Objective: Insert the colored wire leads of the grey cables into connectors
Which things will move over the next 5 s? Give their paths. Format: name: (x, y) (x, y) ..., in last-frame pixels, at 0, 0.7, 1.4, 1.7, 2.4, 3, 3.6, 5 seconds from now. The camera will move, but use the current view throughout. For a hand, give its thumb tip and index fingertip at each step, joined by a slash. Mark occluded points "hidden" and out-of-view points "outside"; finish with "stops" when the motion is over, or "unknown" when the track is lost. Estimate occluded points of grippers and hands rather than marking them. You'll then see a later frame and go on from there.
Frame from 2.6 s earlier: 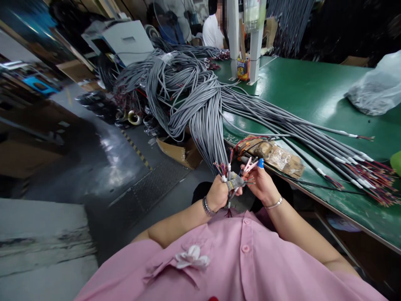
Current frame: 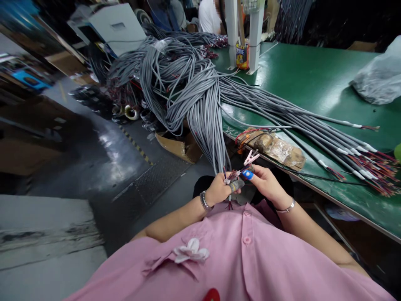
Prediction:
left hand: (245, 185)/(240, 187) (239, 178)/(239, 184) (239, 178)/(237, 184) (236, 175)/(236, 181) (241, 180)/(239, 185) (240, 182)/(238, 188) (241, 177)/(238, 184) (244, 173)/(240, 179)
right hand: (245, 176)/(242, 176) (243, 175)/(245, 179) (242, 172)/(243, 175) (243, 173)/(244, 176) (240, 173)/(239, 175) (241, 174)/(241, 177) (259, 158)/(248, 165) (261, 154)/(250, 161)

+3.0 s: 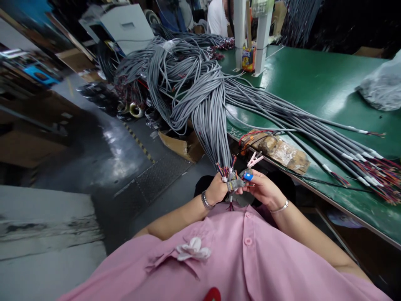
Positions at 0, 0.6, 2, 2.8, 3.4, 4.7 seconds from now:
left hand: (244, 183)/(241, 189) (245, 178)/(241, 185) (248, 174)/(243, 180) (245, 180)/(242, 186) (247, 182)/(243, 186) (241, 178)/(241, 186)
right hand: (245, 176)/(244, 178) (263, 160)/(251, 167) (265, 157)/(253, 162) (258, 166)/(248, 171) (251, 180)/(249, 175) (245, 177)/(246, 179)

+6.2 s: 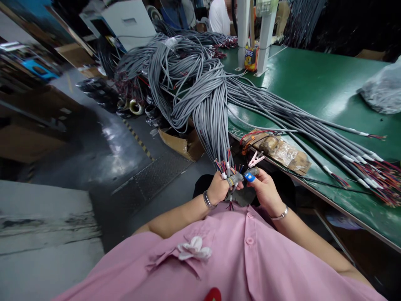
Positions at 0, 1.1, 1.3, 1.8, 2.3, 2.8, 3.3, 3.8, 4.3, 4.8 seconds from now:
left hand: (241, 175)/(241, 182) (250, 175)/(247, 181) (251, 175)/(247, 181) (251, 175)/(246, 181) (247, 175)/(244, 181) (248, 173)/(246, 179) (248, 175)/(245, 182) (245, 171)/(243, 177) (243, 174)/(241, 179) (245, 170)/(242, 176)
right hand: (247, 176)/(248, 176) (261, 155)/(255, 161) (260, 155)/(255, 161) (265, 154)/(254, 161) (264, 157)/(256, 161) (265, 154)/(254, 160) (269, 154)/(255, 160) (263, 156)/(255, 158) (269, 155)/(255, 159) (266, 157)/(257, 161)

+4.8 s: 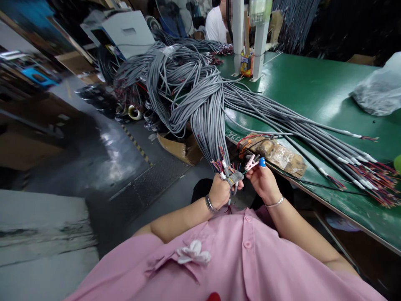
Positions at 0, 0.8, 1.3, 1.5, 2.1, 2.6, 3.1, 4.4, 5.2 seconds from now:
bunch of grey cables with colored leads: (222, 168) (222, 170) (225, 176) (225, 177) (225, 174) (223, 173) (222, 173) (222, 172) (222, 169)
left hand: (241, 174)/(238, 180) (239, 176)/(237, 182) (243, 184)/(240, 190) (245, 187)/(241, 192) (242, 181)/(240, 189) (239, 180)/(238, 187) (238, 184)/(236, 189) (239, 180)/(237, 187) (241, 178)/(239, 184)
right hand: (261, 160)/(253, 165) (265, 159)/(250, 165) (249, 179)/(249, 179) (246, 179)/(248, 181) (248, 181)/(248, 182) (244, 183)/(246, 184) (246, 175)/(246, 173) (250, 176)/(247, 177) (259, 161)/(249, 168)

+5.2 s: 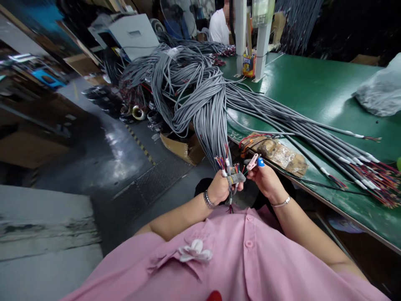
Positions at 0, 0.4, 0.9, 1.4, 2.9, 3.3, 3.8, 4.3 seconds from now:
bunch of grey cables with colored leads: (225, 167) (228, 166) (227, 167) (225, 167) (225, 171) (208, 180) (205, 184) (203, 180)
left hand: (243, 176)/(241, 182) (246, 174)/(242, 181) (246, 177)/(242, 185) (243, 176)/(240, 182) (243, 182)/(246, 178) (217, 175)/(224, 171) (205, 176)/(213, 173) (202, 176)/(210, 172)
right hand: (261, 160)/(251, 167) (263, 156)/(252, 162) (264, 157)/(252, 163) (264, 157)/(252, 163) (264, 169)/(255, 171) (242, 191)/(240, 187) (227, 196)/(225, 192) (227, 195)/(224, 191)

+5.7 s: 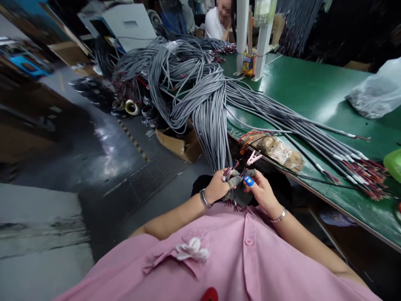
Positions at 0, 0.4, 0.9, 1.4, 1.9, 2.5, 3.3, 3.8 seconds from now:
bunch of grey cables with colored leads: (224, 171) (228, 172) (223, 166) (224, 167) (223, 166) (223, 164) (230, 161) (229, 161)
left hand: (244, 181)/(237, 184) (246, 184)/(238, 186) (242, 172)/(238, 181) (243, 176)/(239, 184) (239, 174)/(238, 179) (238, 172)/(234, 179) (246, 173)/(243, 178) (245, 175)/(240, 180)
right hand: (246, 178)/(245, 178) (245, 177)/(247, 178) (246, 177)/(248, 180) (243, 172)/(244, 175) (243, 172)/(245, 175) (255, 169)/(252, 175) (261, 152)/(254, 158) (267, 152)/(252, 158)

